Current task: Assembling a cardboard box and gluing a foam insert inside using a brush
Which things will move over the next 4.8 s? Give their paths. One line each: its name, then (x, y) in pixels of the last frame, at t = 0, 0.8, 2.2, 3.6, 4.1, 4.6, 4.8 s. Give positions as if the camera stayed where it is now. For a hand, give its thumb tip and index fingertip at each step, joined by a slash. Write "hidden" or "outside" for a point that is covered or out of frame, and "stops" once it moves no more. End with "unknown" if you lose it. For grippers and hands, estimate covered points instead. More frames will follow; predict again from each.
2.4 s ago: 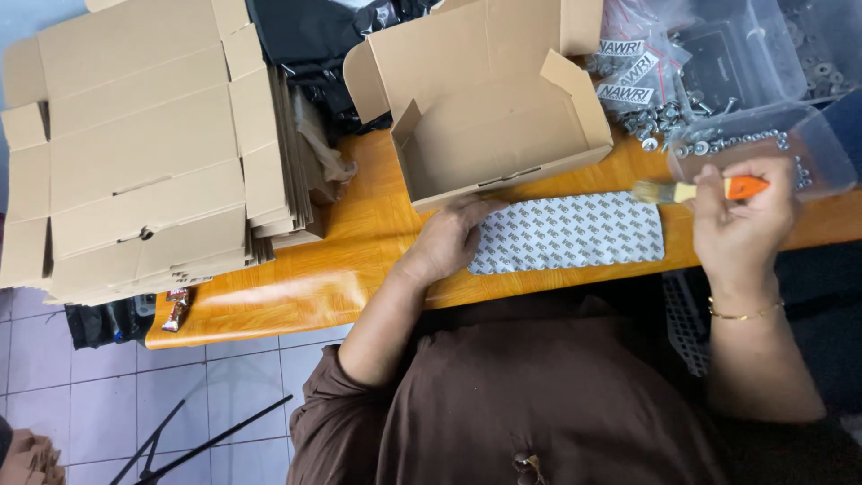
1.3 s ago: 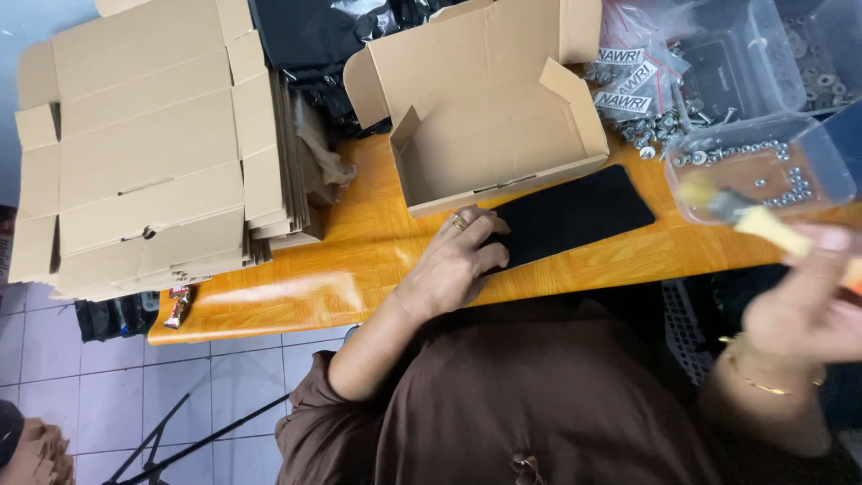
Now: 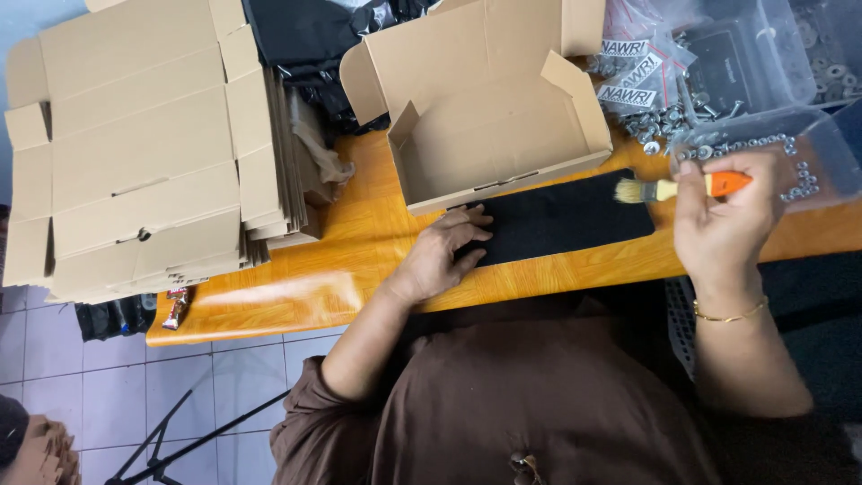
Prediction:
black foam insert with patterned backing: (558, 220) (554, 219) (549, 216) (547, 214) (554, 203) stops
brush with orange-tipped handle: (681, 189) (688, 188) (703, 208) (626, 202) (501, 238) (536, 219) (519, 218)
left hand: (486, 253)/(490, 237) (499, 266)/(493, 231) (497, 266)/(485, 234) (496, 262)/(486, 224) (494, 263)/(479, 198) (499, 265)/(489, 222) (498, 263)/(489, 223)
right hand: (681, 163)/(700, 172) (691, 167)/(706, 180) (710, 178)/(724, 186) (625, 178)/(643, 178) (495, 232)/(504, 230) (526, 211)/(538, 219) (511, 214)/(519, 221)

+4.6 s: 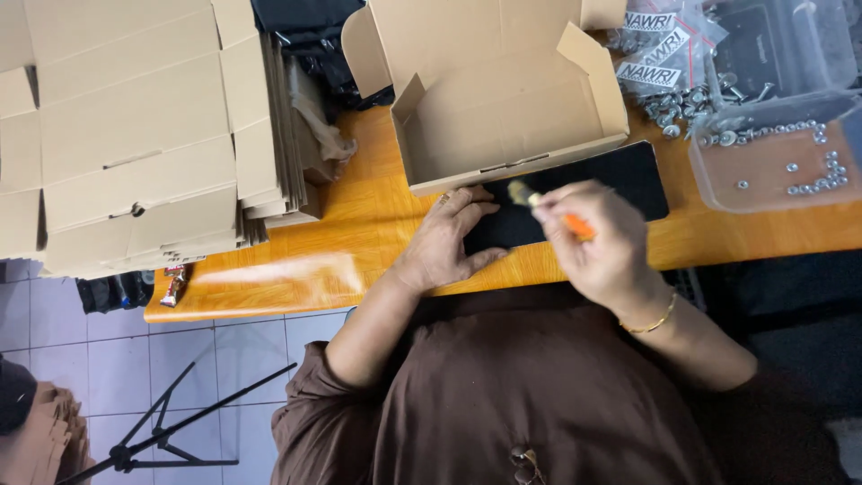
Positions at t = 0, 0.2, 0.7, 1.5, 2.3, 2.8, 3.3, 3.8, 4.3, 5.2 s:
brush with orange-tipped handle: (550, 210) (531, 208) (590, 199) (564, 222) (610, 185) (603, 224) (622, 237) (634, 236) (675, 214) (652, 195)
left hand: (506, 256)/(498, 210) (505, 253)/(497, 211) (502, 251)/(496, 211) (505, 256)/(496, 213) (502, 253)/(497, 214) (502, 254)/(495, 219) (508, 260)/(504, 214) (504, 251)/(498, 223) (502, 250)/(496, 227) (498, 242)/(483, 239)
right hand: (539, 202)/(552, 211) (522, 204)/(531, 211) (587, 194)/(601, 194) (559, 212)/(570, 218) (611, 179)/(629, 181) (598, 212)/(613, 221) (622, 232)/(644, 232) (633, 227)/(653, 234) (669, 211)/(691, 218) (648, 196)/(662, 198)

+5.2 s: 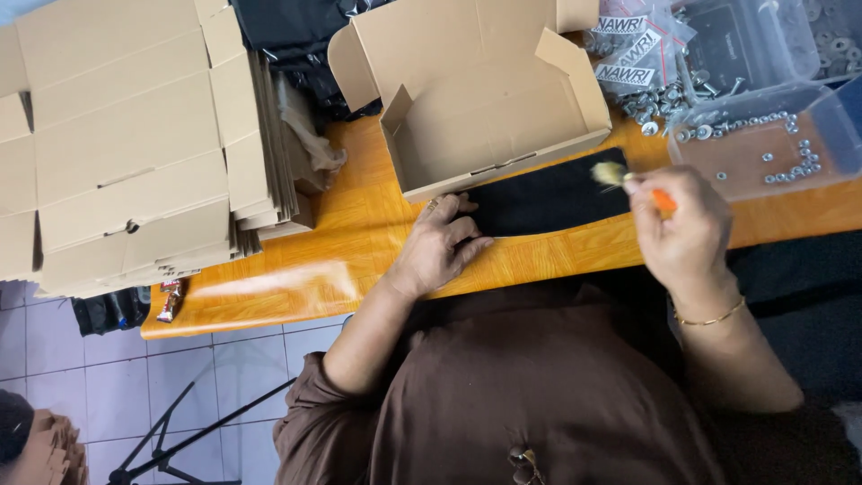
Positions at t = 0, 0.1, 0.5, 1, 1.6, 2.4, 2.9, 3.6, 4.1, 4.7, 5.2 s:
black foam insert with patterned backing: (545, 197) (546, 198) (549, 192) (550, 206) (551, 203) (548, 207) (532, 138) (515, 103) (478, 160) (499, 145) (488, 138)
brush with orange-tipped handle: (636, 187) (673, 177) (554, 213) (667, 165) (691, 164) (721, 179) (688, 192) (607, 130) stops
left hand: (490, 241)/(475, 239) (491, 242)/(476, 239) (491, 250)/(476, 239) (485, 253)/(471, 245) (470, 250)/(474, 222) (451, 232)/(456, 233) (437, 226)/(433, 225) (388, 174)/(394, 179) (403, 187)/(409, 169) (459, 176)/(446, 154) (474, 179)/(440, 182)
right hand: (633, 188)/(646, 189) (667, 167)/(687, 172) (554, 212)/(563, 210) (658, 156)/(674, 164) (680, 148)/(689, 161) (716, 167)/(734, 175) (688, 200)/(690, 198) (618, 154)/(696, 99) (550, 126)/(542, 126) (540, 144)/(551, 128) (514, 160)/(551, 171)

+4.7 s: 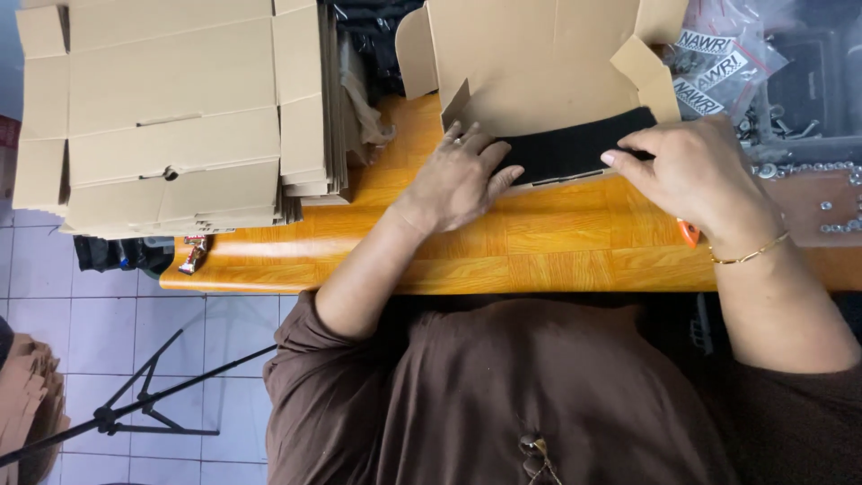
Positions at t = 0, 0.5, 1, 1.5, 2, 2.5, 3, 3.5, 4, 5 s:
black foam insert with patterned backing: (563, 151) (554, 141) (559, 142) (561, 140) (550, 143) (543, 146) (552, 139) (554, 138) (556, 142) (566, 141)
left hand: (517, 176)/(504, 150) (531, 181)/(490, 176) (518, 209)/(504, 143) (542, 212)/(518, 133) (531, 201)/(521, 133) (499, 192)/(493, 179) (496, 196)/(493, 184) (505, 193)/(507, 184) (520, 210)/(510, 176) (616, 119)/(608, 111)
right hand: (608, 157)/(620, 142) (577, 169)/(608, 185) (566, 175)/(607, 183) (566, 180)/(600, 174) (567, 152)/(583, 126) (567, 146)/(592, 142) (563, 153)/(596, 174) (560, 153)/(592, 177) (559, 157)/(592, 168) (700, 167)/(720, 151)

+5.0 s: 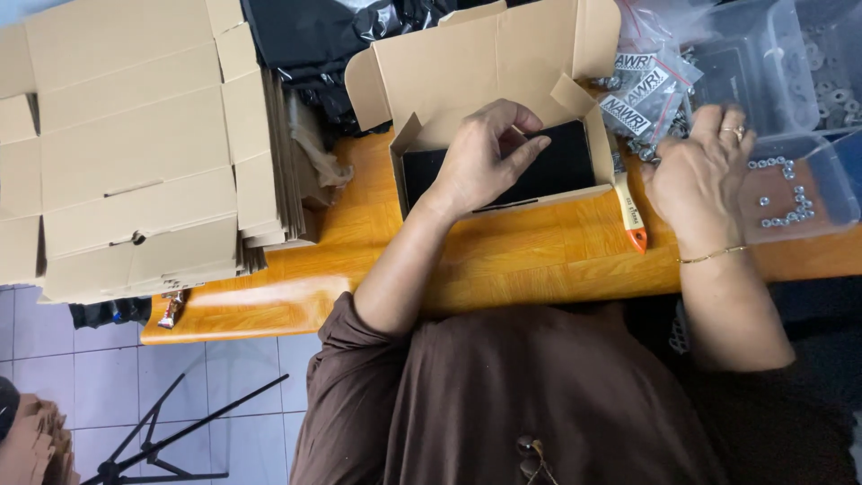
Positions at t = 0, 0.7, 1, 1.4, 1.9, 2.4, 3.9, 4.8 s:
small silver bolt: (520, 132) (524, 131) (499, 124) (490, 117) (494, 112) stops
small silver nut: hidden (599, 154) (506, 124) (496, 113) (503, 109) stops
left hand: (544, 142)/(536, 135) (543, 138)/(545, 128) (503, 109)/(514, 113) (498, 118)/(497, 110) (504, 112)/(498, 105) (502, 116)/(499, 110) (499, 113)/(498, 110) (497, 105)/(497, 115)
right hand: (645, 171)/(662, 154) (590, 157)/(607, 151) (507, 136)/(502, 120) (498, 118)/(491, 107) (506, 104)/(500, 115) (507, 109)/(502, 109) (503, 113)/(501, 106) (500, 117)/(498, 117)

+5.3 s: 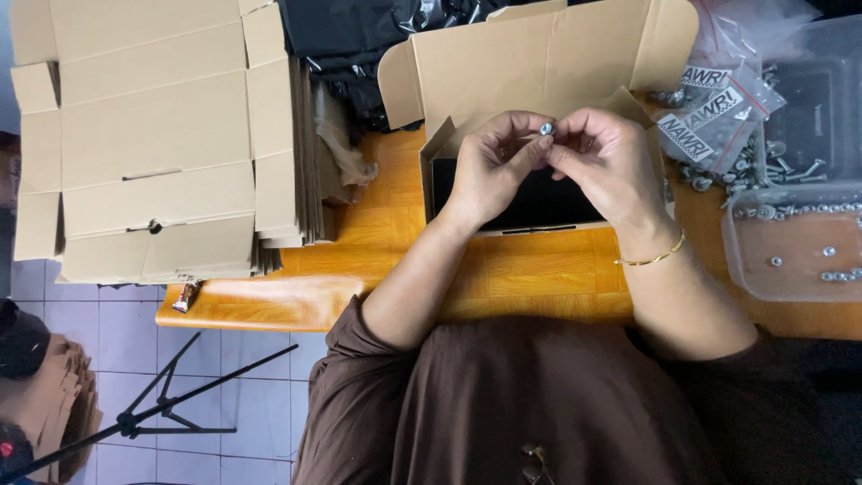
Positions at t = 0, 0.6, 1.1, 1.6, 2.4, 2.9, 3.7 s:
small silver bolt: (543, 133) (532, 142) (537, 147) (517, 125) (501, 116) (524, 127) (522, 140)
small silver nut: (547, 128) (538, 139) (537, 105) hidden hidden (559, 100) (525, 137)
left hand: (551, 134)/(552, 121) (538, 148)/(540, 132) (544, 154)/(544, 138) (527, 130)/(521, 117) (510, 118)/(506, 105) (532, 134)/(531, 112) (535, 146)/(529, 129)
right hand: (537, 145)/(548, 138) (544, 139)/(552, 132) (546, 137)/(551, 133) (582, 116)/(581, 116) (510, 134)/(514, 148) (561, 99)/(558, 97) (534, 128)/(527, 132)

